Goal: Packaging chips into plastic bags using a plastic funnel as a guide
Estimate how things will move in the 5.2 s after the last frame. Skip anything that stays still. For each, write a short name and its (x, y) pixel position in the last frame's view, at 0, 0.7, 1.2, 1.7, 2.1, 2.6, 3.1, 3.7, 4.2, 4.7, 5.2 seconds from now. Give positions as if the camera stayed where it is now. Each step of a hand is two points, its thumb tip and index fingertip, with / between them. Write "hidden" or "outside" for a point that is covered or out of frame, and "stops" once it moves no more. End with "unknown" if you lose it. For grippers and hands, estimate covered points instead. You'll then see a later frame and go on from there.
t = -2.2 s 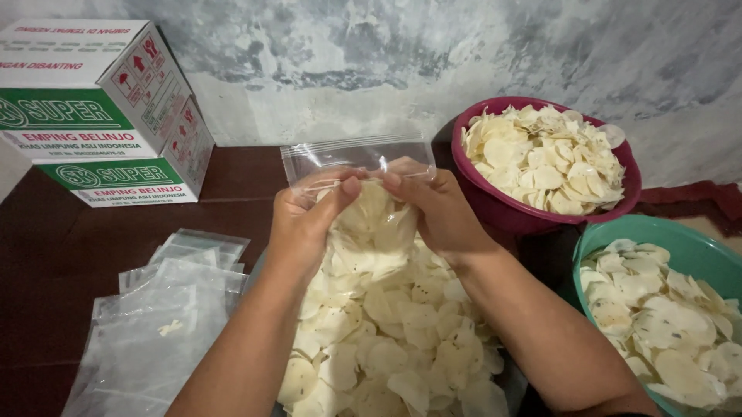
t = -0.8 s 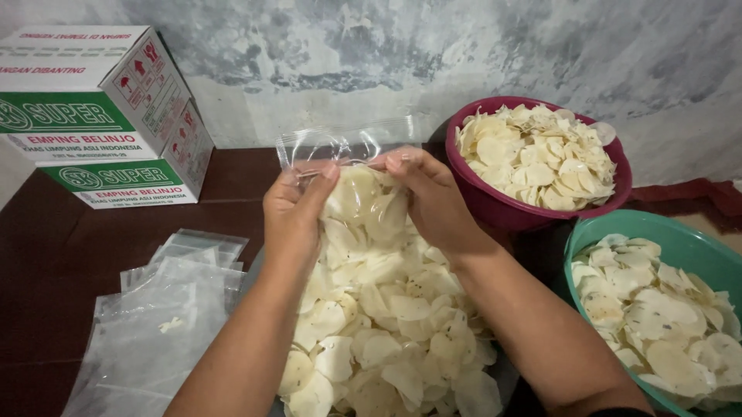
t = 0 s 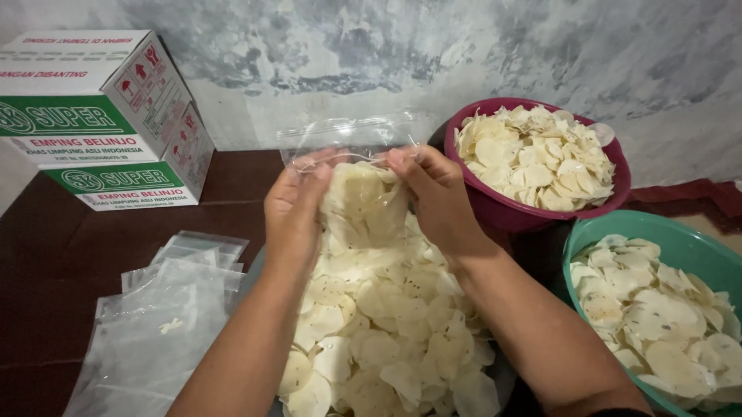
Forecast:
clear plastic bag of chips: (359, 199) (356, 201) (359, 204) (357, 199) (358, 196) (315, 188) (365, 207) (374, 212) (369, 218) stops
left hand: (325, 168)/(326, 154) (311, 167)/(313, 166) (336, 177)/(344, 174) (328, 170)/(334, 158) (313, 167)/(321, 155) (228, 161)/(263, 149) (302, 161)/(283, 135) (383, 277)/(377, 197) (381, 280)/(363, 199) (401, 284)/(367, 215) (394, 270)/(378, 230)
right hand: (398, 156)/(392, 164) (392, 162)/(384, 170) (396, 173)/(381, 171) (400, 143)/(379, 151) (429, 132)/(369, 130) (375, 238)/(354, 151) (413, 233)/(409, 159) (425, 260)/(405, 188) (397, 287)/(398, 193) (395, 287)/(390, 213) (404, 268)/(395, 224)

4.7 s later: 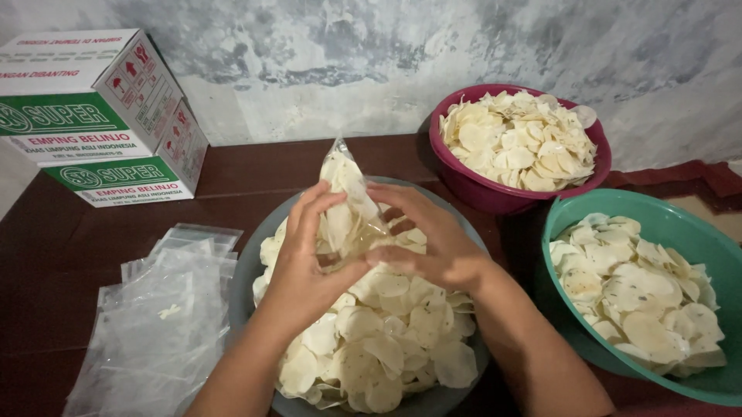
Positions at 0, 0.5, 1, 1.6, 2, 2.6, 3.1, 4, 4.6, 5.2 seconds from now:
clear plastic bag of chips: (348, 206) (346, 202) (345, 205) (377, 179) (351, 177) (286, 91) (287, 110) (286, 109) (271, 88) (276, 124)
left hand: (379, 261)/(346, 196) (372, 247)/(356, 211) (369, 273)/(350, 203) (373, 305)/(420, 260) (347, 252)/(298, 183) (293, 129)/(270, 105) (294, 142)/(268, 114) (295, 138)/(272, 113) (291, 127)/(282, 118) (331, 164)/(343, 134)
right hand: (372, 262)/(367, 194) (380, 244)/(373, 204) (394, 269)/(372, 203) (394, 226)/(385, 188) (384, 234)/(377, 192) (294, 105)/(316, 98) (298, 133)/(307, 118) (296, 126)/(308, 113) (299, 137)/(303, 125) (392, 169)/(390, 145)

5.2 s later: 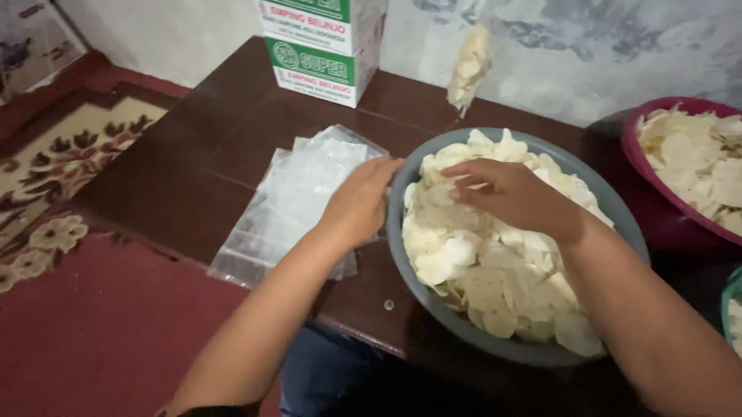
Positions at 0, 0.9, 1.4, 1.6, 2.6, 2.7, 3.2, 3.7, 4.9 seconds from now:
clear zip plastic bag: (319, 191) (319, 135) (372, 170) (393, 186) (398, 227) (400, 229) (407, 231) (389, 217) (382, 213)
left hand: (384, 190)/(400, 160) (290, 129)/(283, 134) (327, 172)/(335, 164) (335, 187)/(340, 180) (442, 261)/(427, 214) (444, 265)/(428, 214) (421, 270)/(437, 212) (400, 255)/(396, 188) (391, 249)/(377, 189)
right hand: (456, 202)/(451, 176) (451, 192)/(442, 169) (414, 256)/(399, 212) (429, 238)/(416, 221) (432, 240)/(421, 223) (434, 241)/(425, 225) (440, 233)/(431, 219) (487, 338)/(469, 283) (425, 291)/(409, 263)

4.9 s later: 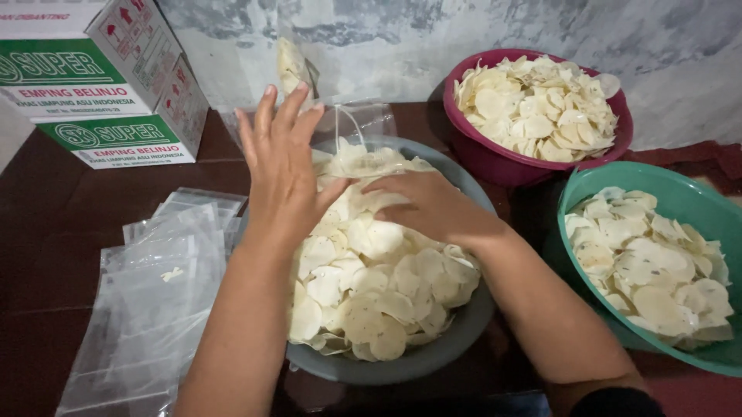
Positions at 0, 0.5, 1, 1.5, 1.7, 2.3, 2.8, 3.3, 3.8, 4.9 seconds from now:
clear zip plastic bag: (334, 139) (332, 142) (318, 140) (314, 130) (298, 136) (328, 160) (300, 147) (296, 152) (236, 129) (347, 151)
handful of chips: hidden (425, 132) (339, 149) (314, 132) (304, 141) hidden hidden hidden hidden hidden
handful of chips: hidden hidden hidden hidden hidden hidden hidden hidden (350, 212) (351, 157)
left hand: (350, 180)/(323, 110) (353, 187)/(325, 115) (351, 178)/(308, 105) (337, 163)/(262, 91) (331, 179)/(244, 82) (366, 215)/(307, 111) (328, 179)/(263, 99) (323, 178)/(256, 106) (284, 153)/(189, 93) (381, 195)/(315, 98)
right hand: (383, 219)/(369, 193) (422, 145)/(434, 115) (425, 150)/(421, 152) (393, 200)/(377, 182) (388, 184)/(382, 165) (366, 132)/(364, 88) (330, 303)/(305, 281) (318, 290)/(297, 282) (356, 210)/(351, 182) (393, 106)/(383, 60)

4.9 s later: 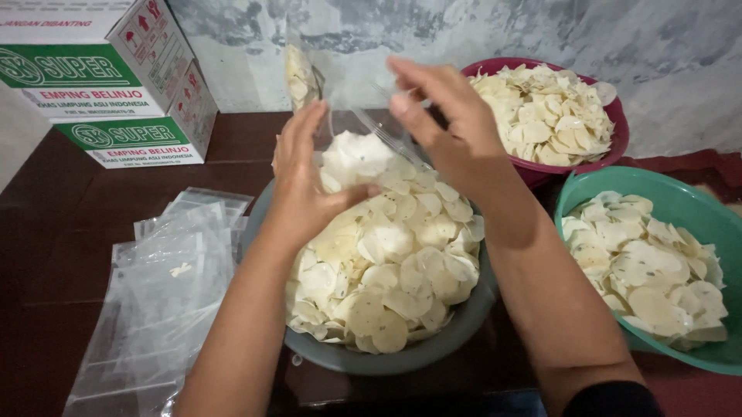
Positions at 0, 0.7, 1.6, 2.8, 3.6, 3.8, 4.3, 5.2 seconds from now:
clear zip plastic bag: (354, 151) (318, 147) (311, 151) (326, 158) (311, 152) (310, 152) (323, 150) (315, 147)
handful of chips: hidden hidden (383, 145) (354, 144) hidden hidden hidden hidden
handful of chips: hidden hidden hidden hidden (373, 244) (365, 238) (416, 82) (306, 144)
left hand: (385, 193)/(325, 100) (358, 181)/(277, 99) (353, 183)/(271, 107) (371, 198)/(299, 115) (349, 183)/(270, 113) (348, 185)/(269, 113) (364, 191)/(284, 116) (351, 185)/(274, 116)
right hand: (399, 107)/(390, 64) (348, 264)/(333, 222) (380, 161)/(378, 140) (349, 84)/(357, 33) (383, 270)/(351, 230) (366, 251)/(357, 225) (419, 103)/(436, 56) (372, 230)/(380, 175)

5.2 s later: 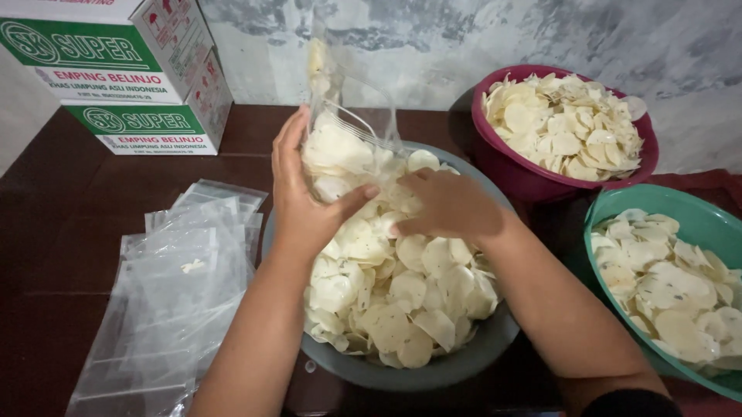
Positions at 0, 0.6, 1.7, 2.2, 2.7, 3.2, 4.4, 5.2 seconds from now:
clear zip plastic bag: (348, 148) (358, 147) (372, 163) (375, 180) (393, 176) (386, 194) (357, 147) (363, 143)
handful of chips: hidden (406, 171) (379, 121) (367, 153) hidden hidden hidden hidden
left hand: (381, 190)/(307, 114) (388, 199)/(320, 119) (405, 209)/(345, 123) (409, 241)/(333, 116) (403, 242)/(362, 143) (348, 248)/(371, 161) (385, 198)/(303, 118) (321, 163)/(293, 130)
right hand: (395, 236)/(403, 178) (419, 182)/(410, 152) (413, 118)/(398, 143) (388, 157)/(376, 151) (408, 163)/(407, 127) (423, 116)/(414, 120) (372, 212)/(379, 119) (416, 137)/(418, 122)

